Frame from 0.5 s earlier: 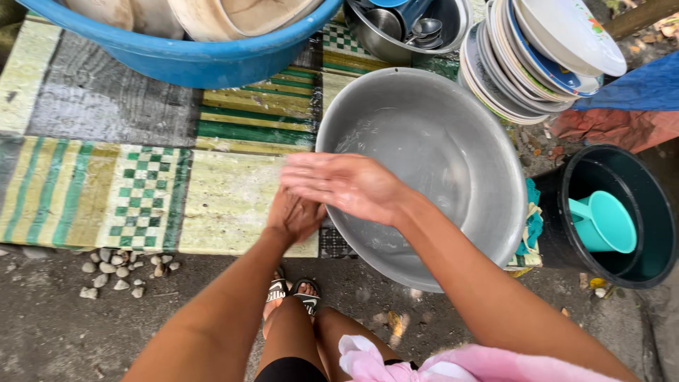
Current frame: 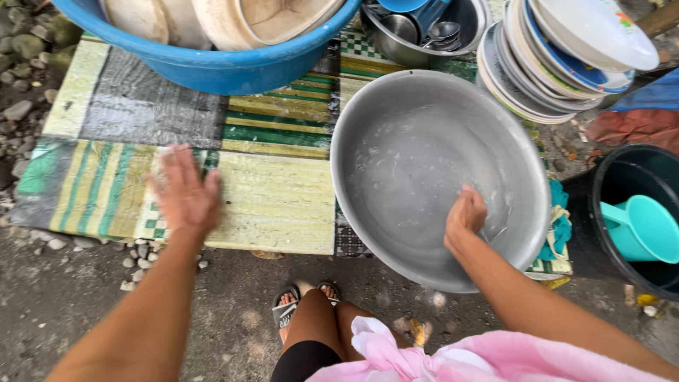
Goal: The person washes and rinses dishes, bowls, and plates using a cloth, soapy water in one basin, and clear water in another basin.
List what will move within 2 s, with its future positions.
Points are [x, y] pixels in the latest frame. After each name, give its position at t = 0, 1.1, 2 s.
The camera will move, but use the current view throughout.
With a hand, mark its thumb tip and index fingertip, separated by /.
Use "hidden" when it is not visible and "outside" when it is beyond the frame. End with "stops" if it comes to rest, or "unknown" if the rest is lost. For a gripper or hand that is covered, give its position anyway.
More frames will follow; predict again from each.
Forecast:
left hand: [224, 171]/[195, 144] [140, 153]/[117, 125] [1, 134]/outside
right hand: [456, 185]/[452, 180] [397, 187]/[389, 179] [393, 168]/[391, 159]

